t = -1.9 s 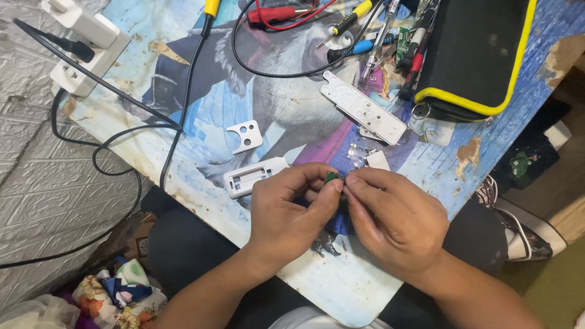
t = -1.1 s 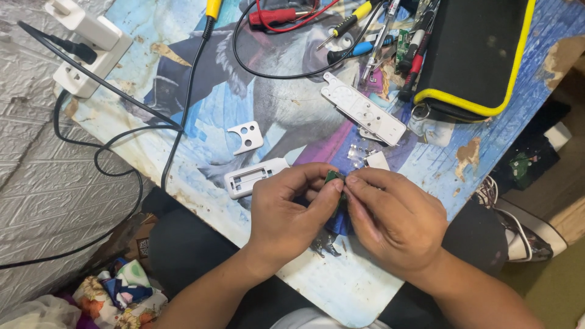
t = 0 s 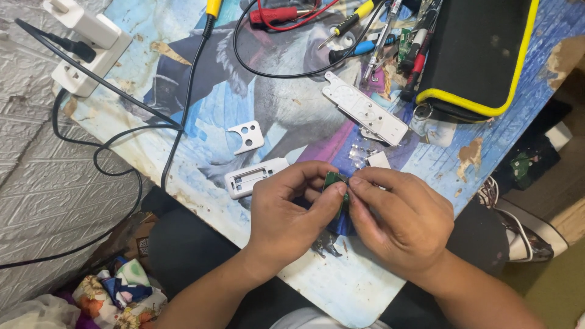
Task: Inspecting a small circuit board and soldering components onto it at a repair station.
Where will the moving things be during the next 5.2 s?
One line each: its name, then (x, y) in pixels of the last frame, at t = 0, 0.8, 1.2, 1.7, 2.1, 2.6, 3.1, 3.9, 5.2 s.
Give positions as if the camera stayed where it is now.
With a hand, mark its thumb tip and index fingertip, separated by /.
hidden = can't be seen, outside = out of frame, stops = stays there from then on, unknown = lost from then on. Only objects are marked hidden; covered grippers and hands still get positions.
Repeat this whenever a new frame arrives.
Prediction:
small green circuit board with light pads: (334, 179) (333, 180) (334, 182) (334, 181) (332, 179) (332, 180) (334, 181) (336, 182) (319, 165)
thin metal blade tool: hidden hidden hidden hidden hidden hidden (361, 171) (357, 174) (392, 145)
left hand: (341, 188)/(337, 173) (340, 187)/(338, 176) (339, 187)/(336, 176) (340, 188)/(336, 177) (339, 187)/(336, 178) (339, 187)/(337, 178) (340, 187)/(336, 176) (341, 188)/(339, 178) (326, 169)/(322, 157)
right hand: (355, 192)/(356, 186) (354, 191)/(355, 186) (358, 195)/(358, 191) (356, 194)/(356, 191) (355, 195)/(354, 187) (355, 195)/(357, 189) (366, 185)/(367, 178) (361, 186)/(361, 180) (403, 154)/(406, 155)

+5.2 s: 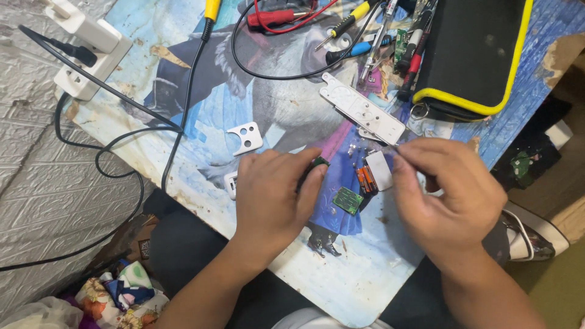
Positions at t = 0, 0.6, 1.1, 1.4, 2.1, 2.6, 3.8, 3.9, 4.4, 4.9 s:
small green circuit board: (347, 200) (337, 188) (329, 178) (323, 175) (327, 179) stops
thin metal blade tool: (388, 143) (391, 151) (360, 186) (365, 176) (347, 186) hidden hidden hidden hidden hidden
white casing with battery compartment: (231, 184) (255, 180) stops
orange and black battery: (370, 178) (384, 169) (393, 162) stops
left hand: (323, 168)/(320, 157) (350, 197)/(349, 188) (330, 181)/(331, 162) (327, 180)/(320, 166) (333, 185)/(333, 158) (342, 190)/(339, 164) stops
right hand: (398, 153)/(402, 154) (389, 163)/(394, 163) (360, 194)/(362, 187) (370, 188)/(366, 172) (356, 192)/(342, 173) (353, 189)/(341, 178) (351, 192)/(339, 178) (351, 192)/(339, 179) (350, 190)/(337, 174) (350, 191)/(339, 179)

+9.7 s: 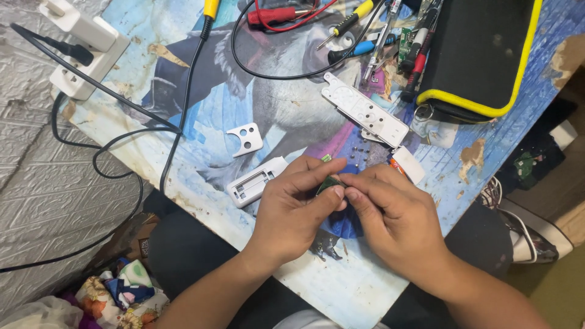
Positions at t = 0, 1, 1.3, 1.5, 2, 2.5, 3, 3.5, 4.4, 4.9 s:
right hand: (352, 192)/(342, 190) (352, 193)/(340, 177) stops

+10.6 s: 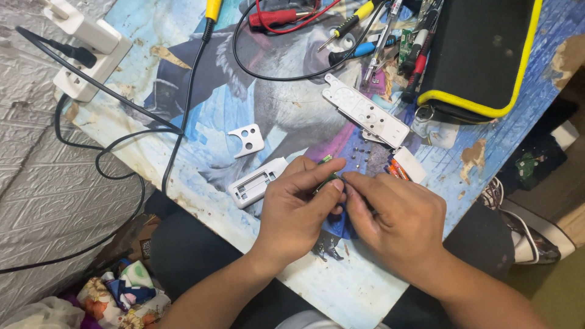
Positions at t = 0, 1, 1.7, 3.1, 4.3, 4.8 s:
left hand: (339, 184)/(343, 162) (338, 184)/(343, 166) (338, 184)/(344, 166) (340, 185)/(346, 167) (340, 185)/(346, 167) (342, 183)/(348, 173)
right hand: (355, 188)/(346, 180) (348, 187)/(348, 182) (349, 188)/(348, 181) (351, 188)/(351, 183) (350, 189)/(348, 182) (378, 172)/(374, 162)

